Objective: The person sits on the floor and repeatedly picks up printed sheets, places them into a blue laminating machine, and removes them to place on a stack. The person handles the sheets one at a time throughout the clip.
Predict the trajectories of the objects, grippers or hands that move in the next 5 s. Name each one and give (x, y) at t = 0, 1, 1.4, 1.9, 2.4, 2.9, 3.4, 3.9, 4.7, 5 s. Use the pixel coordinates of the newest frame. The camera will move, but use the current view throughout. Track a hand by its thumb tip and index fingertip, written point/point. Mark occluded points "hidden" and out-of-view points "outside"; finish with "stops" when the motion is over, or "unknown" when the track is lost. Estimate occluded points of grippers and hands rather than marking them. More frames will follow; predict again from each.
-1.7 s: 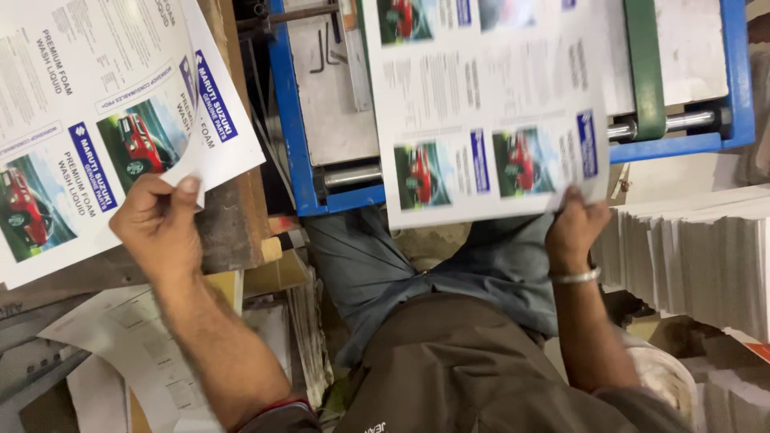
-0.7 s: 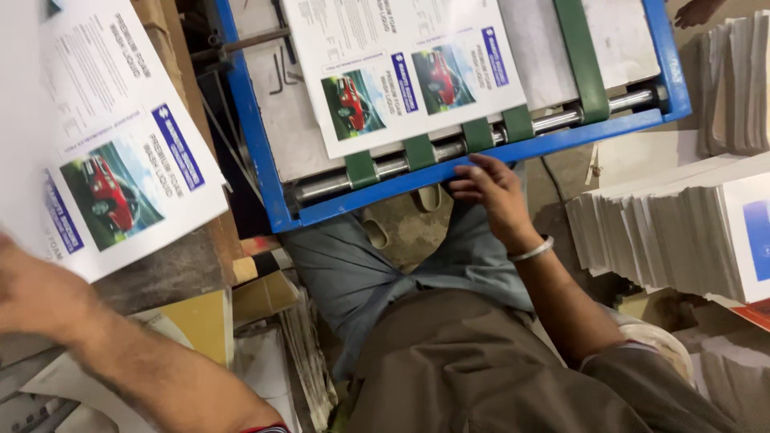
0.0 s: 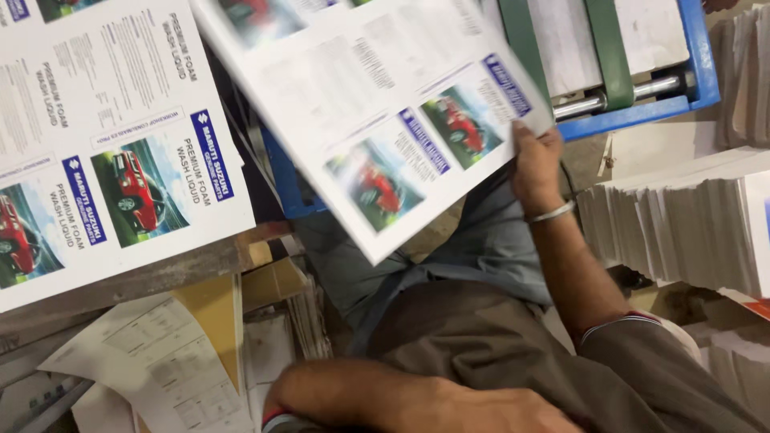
printed car label sheet: (367, 72) (456, 61) (432, 22) (479, 1) hidden hidden hidden hidden hidden hidden
printed car label sheet: (66, 90) (66, 90) (40, 134) (300, 83) (449, 67) (442, 86) (428, 21) (422, 4) hidden hidden
printed car label sheet: hidden hidden (16, 151) (16, 151) (16, 151) (40, 117) (49, 118) (152, 101) (454, 71) (433, 91)
printed car label sheet: hidden hidden hidden hidden hidden hidden hidden (27, 252) (26, 122) (26, 130)
left hand: (492, 350)/(503, 336) (372, 286)/(349, 259) (165, 225)/(148, 219) (325, 203)/(290, 153) (238, 203)/(211, 163) (212, 210)/(201, 214) (191, 228)/(181, 220) (314, 203)/(306, 191) (171, 212)/(148, 218) (193, 220)/(170, 217)
right hand: (515, 122)/(512, 105) (554, 143)/(556, 127) (503, 110)/(497, 100) (446, 122)/(448, 98) (538, 165)/(557, 135) (530, 177)/(536, 160) (516, 121)/(505, 121) (388, 194)/(374, 169) (564, 162)/(567, 147) (549, 175)/(545, 167)

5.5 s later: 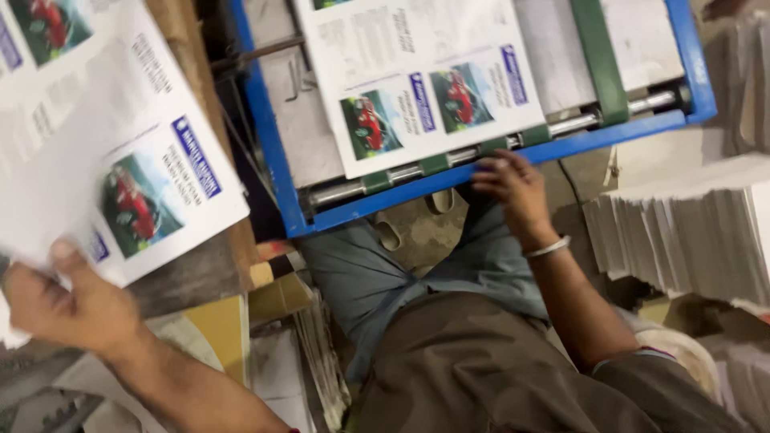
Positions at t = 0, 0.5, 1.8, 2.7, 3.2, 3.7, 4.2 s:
printed car label sheet: (42, 132) (296, 82) (427, 78) (446, 23) hidden hidden hidden
printed car label sheet: (138, 144) (138, 144) (67, 145) (272, 88) (452, 66) (424, 100) (405, 58)
printed car label sheet: hidden hidden hidden (76, 158) (57, 138) (55, 152) (24, 216)
left hand: (79, 237)/(64, 237) (337, 238)/(314, 203) (165, 227)/(144, 211) (341, 237)/(324, 210) (187, 218)/(175, 231) (207, 231)/(192, 232) (111, 233)/(106, 225)
right hand: (497, 158)/(491, 146) (443, 152)/(440, 132) (519, 152)/(517, 139) (427, 155)/(422, 139) (535, 143)/(546, 119) (514, 186)/(517, 167) (453, 177)/(442, 166)

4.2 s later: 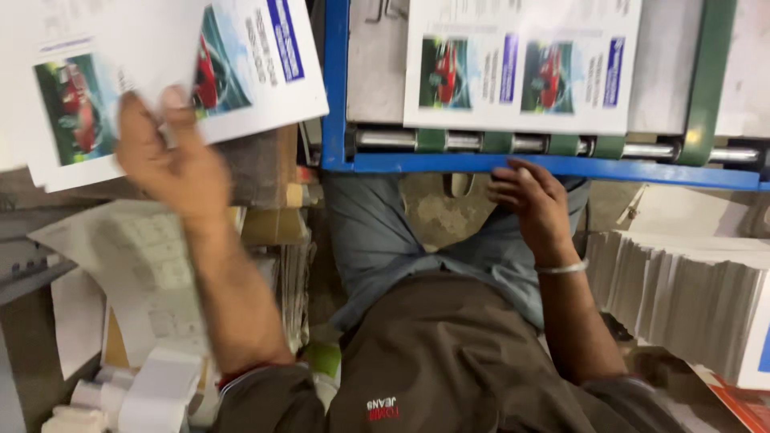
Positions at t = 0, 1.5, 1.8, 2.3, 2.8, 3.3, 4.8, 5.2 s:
printed car label sheet: (108, 42) (529, 59) (508, 40) (492, 9) (492, 9) hidden hidden hidden
printed car label sheet: (253, 54) outside outside (67, 61) (408, 19) (536, 46) outside hidden
printed car label sheet: hidden hidden (250, 55) (250, 55) (250, 55) outside (294, 7) outside
printed car label sheet: hidden hidden hidden hidden hidden hidden (52, 5) outside
left hand: (188, 96)/(184, 87) (233, 87)/(203, 93) (231, 95)/(198, 99) (151, 80)/(131, 90) (382, 159)/(372, 124) (245, 105)/(233, 112) (434, 168)/(431, 146) (255, 136)/(250, 119)
right hand: (524, 165)/(511, 152) (573, 177)/(593, 156) (566, 141)/(581, 120) (522, 134)/(514, 122) (521, 107)/(530, 82) (601, 165)/(618, 146) (450, 135)/(438, 119) (595, 113)/(605, 98)

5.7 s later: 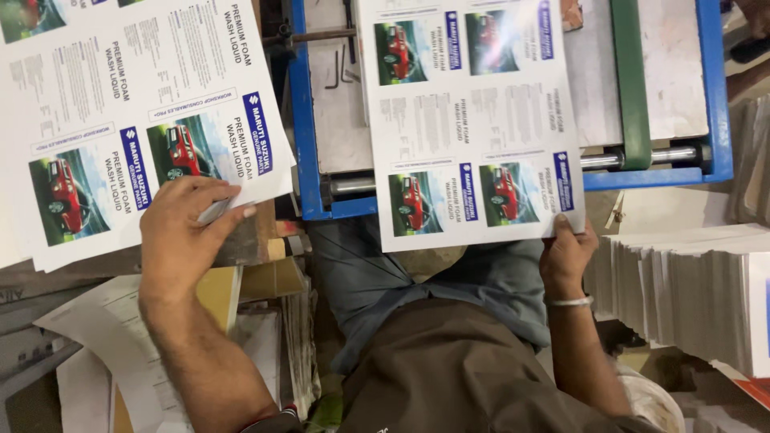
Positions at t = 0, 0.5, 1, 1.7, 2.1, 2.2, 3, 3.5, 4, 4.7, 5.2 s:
printed car label sheet: (472, 114) (449, 49) (460, 27) hidden hidden hidden hidden hidden hidden hidden hidden
printed car label sheet: (126, 78) (74, 114) (246, 88) (470, 103) (463, 118) (463, 102) (478, 19) hidden hidden hidden hidden
printed car label sheet: hidden hidden (34, 129) (94, 99) (105, 78) (105, 74) (267, 115) (473, 72) (463, 142) (448, 54) (448, 54)
printed car label sheet: hidden hidden hidden hidden hidden hidden (42, 110) (103, 85) (109, 87) (96, 92) (319, 91)
left hand: (243, 207)/(231, 188) (158, 206)/(158, 205) (371, 204)/(372, 186) (231, 184)/(219, 192) (236, 194)/(230, 178) (240, 192)/(237, 179) (399, 225)/(390, 197) (234, 178)/(226, 183) (227, 180)/(213, 180) (204, 177)/(198, 171) (360, 229)/(346, 196)
right hand: (560, 211)/(563, 202) (527, 170)/(517, 164) (411, 188)/(402, 160) (557, 197)/(572, 178) (546, 213)/(551, 199) (546, 193)/(552, 179) (439, 169)/(429, 162) (568, 162)/(574, 146) (554, 236)/(557, 223) (492, 187)/(481, 176) (469, 168)/(466, 145)

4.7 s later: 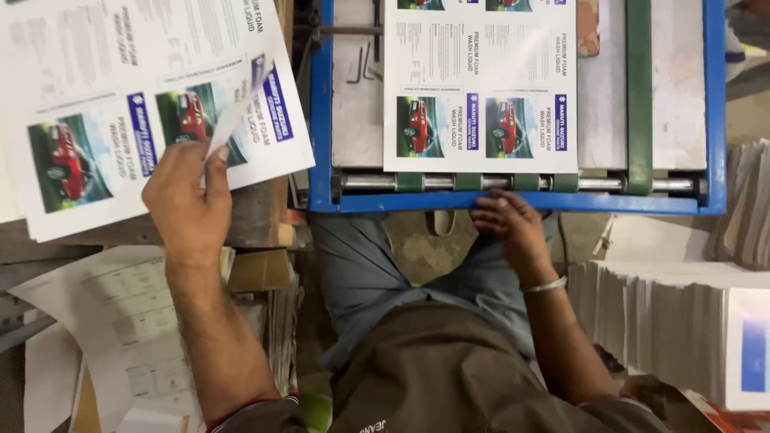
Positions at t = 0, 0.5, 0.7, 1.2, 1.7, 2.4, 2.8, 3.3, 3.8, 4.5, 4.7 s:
printed car label sheet: (132, 54) (348, 79) (453, 71) (498, 129) (485, 107) (498, 41) hidden hidden hidden hidden hidden
printed car label sheet: (271, 120) (271, 120) (271, 120) (127, 45) (141, 52) (302, 81) (455, 63) (492, 132) (494, 99) (522, 23) (522, 23)
printed car label sheet: hidden hidden hidden (254, 93) (254, 93) (254, 93) (124, 62) (128, 49) (148, 38) (315, 76) (402, 82)
left hand: (225, 152)/(219, 146) (373, 220)/(362, 186) (265, 182)/(257, 159) (202, 149)/(180, 134) (211, 155)/(203, 135) (391, 200)/(396, 172) (266, 173)/(259, 158) (227, 149)/(214, 154) (224, 152)/(224, 140) (434, 222)/(437, 204) (480, 394)/(510, 366)
right hand: (502, 195)/(491, 184) (482, 173)/(481, 151) (550, 162)/(557, 143) (559, 237)/(569, 219) (553, 208)/(557, 194) (442, 182)/(438, 156) (544, 155)/(555, 142) (555, 229)/(563, 215) (550, 198)/(558, 184) (451, 178)/(447, 157) (519, 164)/(524, 147)

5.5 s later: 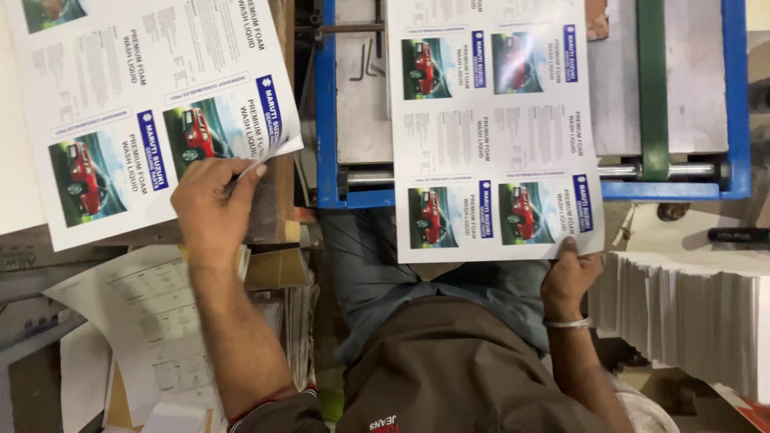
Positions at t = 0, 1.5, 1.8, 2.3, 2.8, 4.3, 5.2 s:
printed car label sheet: (493, 135) (580, 25) hidden hidden hidden hidden hidden
printed car label sheet: (144, 66) (462, 73) (508, 87) (497, 123) (484, 52) hidden hidden
printed car label sheet: hidden (143, 86) (136, 73) (145, 43) (137, 82) (491, 126) (503, 49)
printed car label sheet: hidden hidden hidden hidden hidden (139, 63) (300, 90)
left hand: (259, 169)/(252, 163) (280, 210)/(267, 192) (251, 171)/(238, 177) (252, 167)/(237, 149) (230, 172)/(222, 157) (236, 159)/(219, 163) (408, 211)/(409, 192)
right hand: (569, 236)/(577, 221) (574, 162)/(580, 145) (596, 187)/(602, 169) (583, 228)/(586, 213) (563, 180)/(560, 169) (561, 230)/(565, 218) (444, 190)/(437, 164)

